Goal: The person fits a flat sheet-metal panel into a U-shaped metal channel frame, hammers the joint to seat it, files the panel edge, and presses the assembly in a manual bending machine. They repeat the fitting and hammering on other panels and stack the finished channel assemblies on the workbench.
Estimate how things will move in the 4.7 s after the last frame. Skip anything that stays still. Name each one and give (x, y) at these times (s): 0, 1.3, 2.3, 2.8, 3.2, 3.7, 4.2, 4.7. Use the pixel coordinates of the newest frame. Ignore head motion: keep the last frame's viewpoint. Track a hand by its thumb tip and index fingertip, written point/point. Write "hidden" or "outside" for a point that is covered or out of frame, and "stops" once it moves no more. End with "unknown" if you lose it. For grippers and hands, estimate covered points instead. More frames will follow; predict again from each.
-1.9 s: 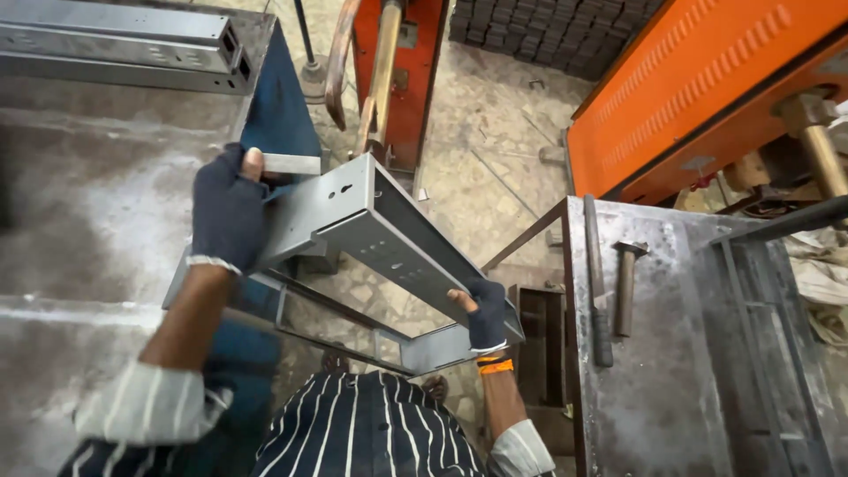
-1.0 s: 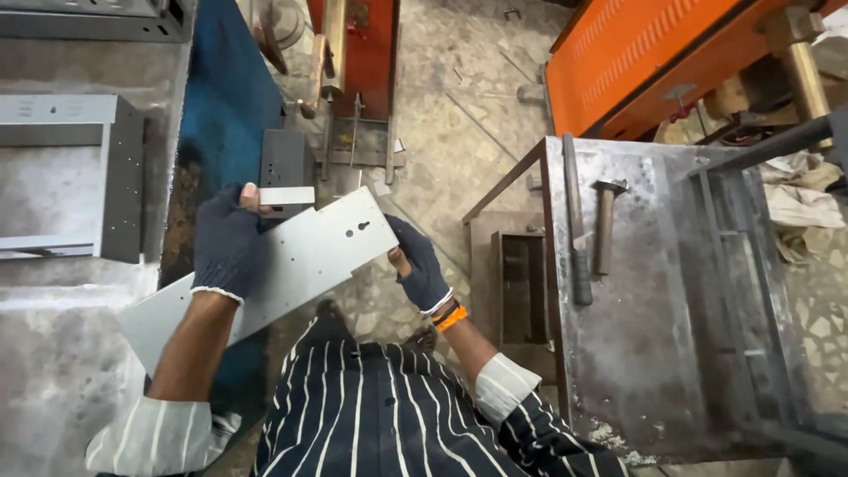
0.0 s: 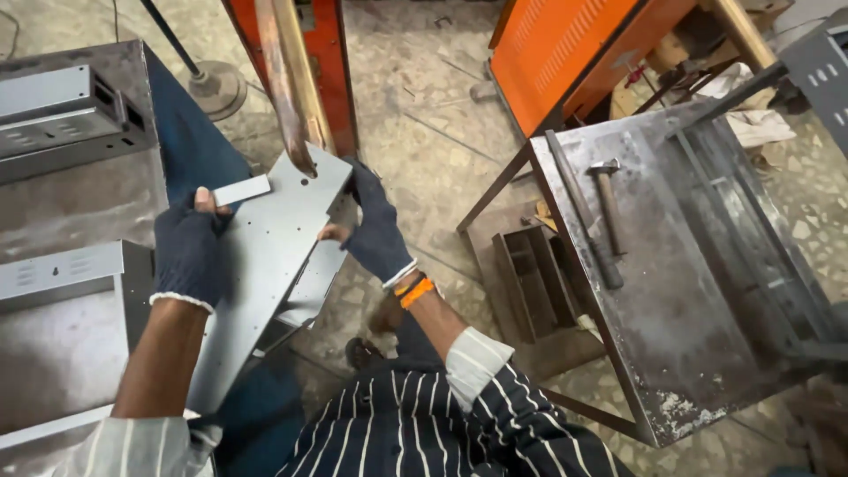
grey sheet-metal channel frame: (272, 278) (279, 265) (284, 272) (287, 275) (285, 270) (284, 270) (285, 261) (291, 259)
small flat metal strip: (241, 191) (303, 227) (377, 177) (363, 162) (377, 175) (370, 170) (367, 164) hidden
left hand: (204, 186)/(222, 207) (277, 234)/(267, 188) (282, 196)/(267, 175) (286, 197)/(273, 176) (285, 193)/(276, 175) stops
right hand: (312, 234)/(351, 160) (312, 242)/(316, 233) (388, 181)/(380, 168) (383, 174)/(377, 161) (389, 185)/(379, 168) (385, 184)/(379, 167) (378, 171)/(370, 157) (361, 154)/(351, 144)

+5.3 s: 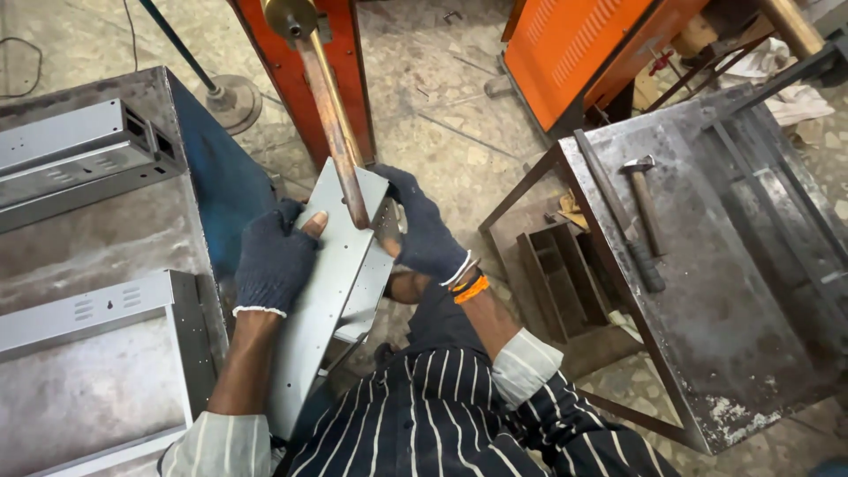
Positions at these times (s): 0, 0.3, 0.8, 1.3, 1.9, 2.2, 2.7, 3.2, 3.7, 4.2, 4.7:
grey sheet-metal channel frame: (329, 291) (327, 291) (318, 299) (322, 302) (316, 308) (318, 309) (316, 304) (312, 302) (313, 304) (320, 289) (290, 284)
left hand: (322, 218)/(308, 210) (322, 218)/(310, 212) (316, 227)/(305, 217) (322, 236)/(301, 220) (316, 241)/(292, 223) (318, 241)/(292, 223) (315, 238)/(293, 222) (313, 237)/(294, 222) (315, 240)/(297, 224) (317, 216)/(305, 210) (310, 214)/(277, 199)
right hand: (369, 239)/(377, 170) (356, 221)/(382, 172) (354, 235)/(376, 183) (357, 236)/(380, 187) (380, 214)/(371, 200) (383, 211)/(373, 195) (357, 252)/(371, 196) (347, 252)/(370, 195) (357, 244)/(374, 198) (369, 232)/(378, 175) (379, 243)/(376, 185)

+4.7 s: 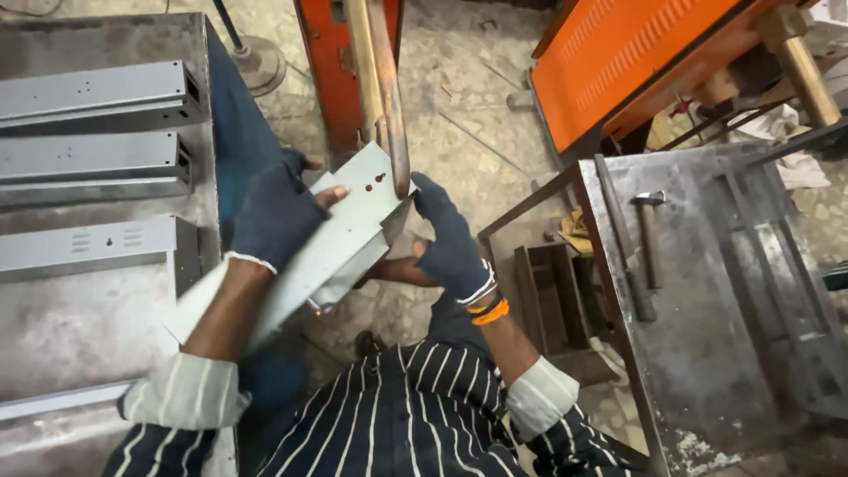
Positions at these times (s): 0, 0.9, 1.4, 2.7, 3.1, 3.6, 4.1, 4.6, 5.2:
grey sheet-metal channel frame: (311, 258) (303, 268) (309, 314) (551, 327) (673, 412) outside outside outside outside
small flat metal strip: hidden hidden (453, 228) (601, 248) (575, 196) (630, 253) (669, 251) (663, 255) (659, 260)
left hand: (345, 191)/(312, 169) (338, 198)/(317, 203) (339, 226)/(330, 247) (620, 260)/(597, 252) (597, 199)/(589, 205) (649, 263)/(636, 278) (686, 259)/(674, 273) (681, 262)/(670, 277) (686, 261)/(669, 270)
right hand: (409, 234)/(417, 175) (409, 229)/(416, 194) (467, 245)/(465, 239) (574, 391)/(599, 386) (695, 426)/(749, 443) outside outside outside outside

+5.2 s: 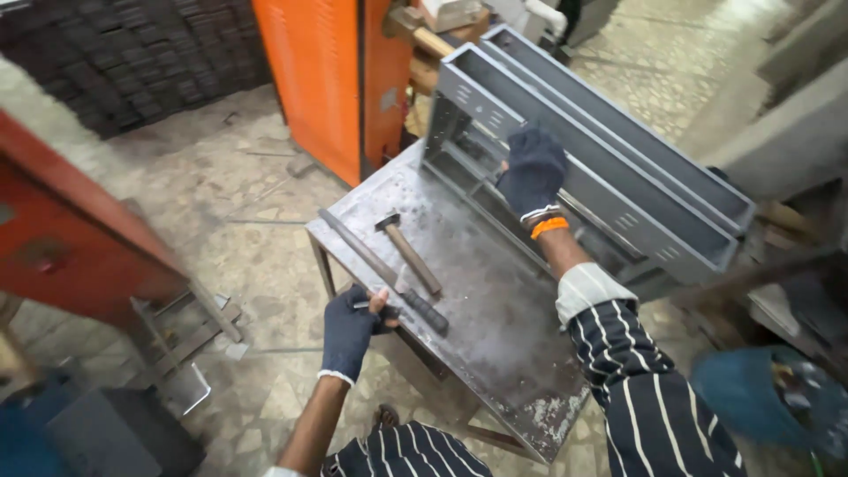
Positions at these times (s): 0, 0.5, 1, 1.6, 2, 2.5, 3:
grey sheet-metal channel frame: (556, 179) (433, 210) stops
small flat metal strip: (362, 305) (217, 402) outside outside outside hidden hidden
left hand: (382, 291)/(381, 305) (232, 382)/(239, 384) outside outside outside (199, 422)/(186, 425) (224, 437)/(234, 439)
right hand: (502, 165)/(512, 126) (269, 323)/(266, 315) outside outside outside (171, 389)/(151, 406) (191, 393)/(183, 392)

